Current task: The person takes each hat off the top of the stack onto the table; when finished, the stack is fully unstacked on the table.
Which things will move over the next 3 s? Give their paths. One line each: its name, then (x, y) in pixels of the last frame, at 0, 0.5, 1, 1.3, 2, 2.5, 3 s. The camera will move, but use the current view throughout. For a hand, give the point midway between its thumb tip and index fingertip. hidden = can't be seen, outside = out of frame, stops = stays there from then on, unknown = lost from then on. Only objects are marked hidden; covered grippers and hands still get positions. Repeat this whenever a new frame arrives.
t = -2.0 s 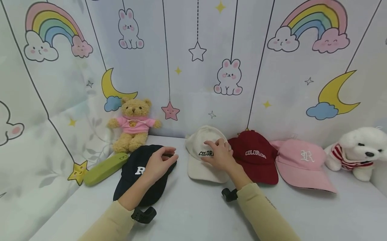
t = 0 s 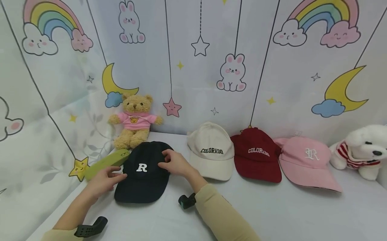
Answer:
black cap with white R: (143, 171) (142, 169) (151, 162) (157, 156) (164, 150) (164, 150) hidden
left hand: (123, 172) (123, 170) (133, 162) (139, 156) (147, 150) (148, 152) unknown
right hand: (160, 159) (160, 153) (169, 146) (173, 141) (179, 136) (179, 140) unknown

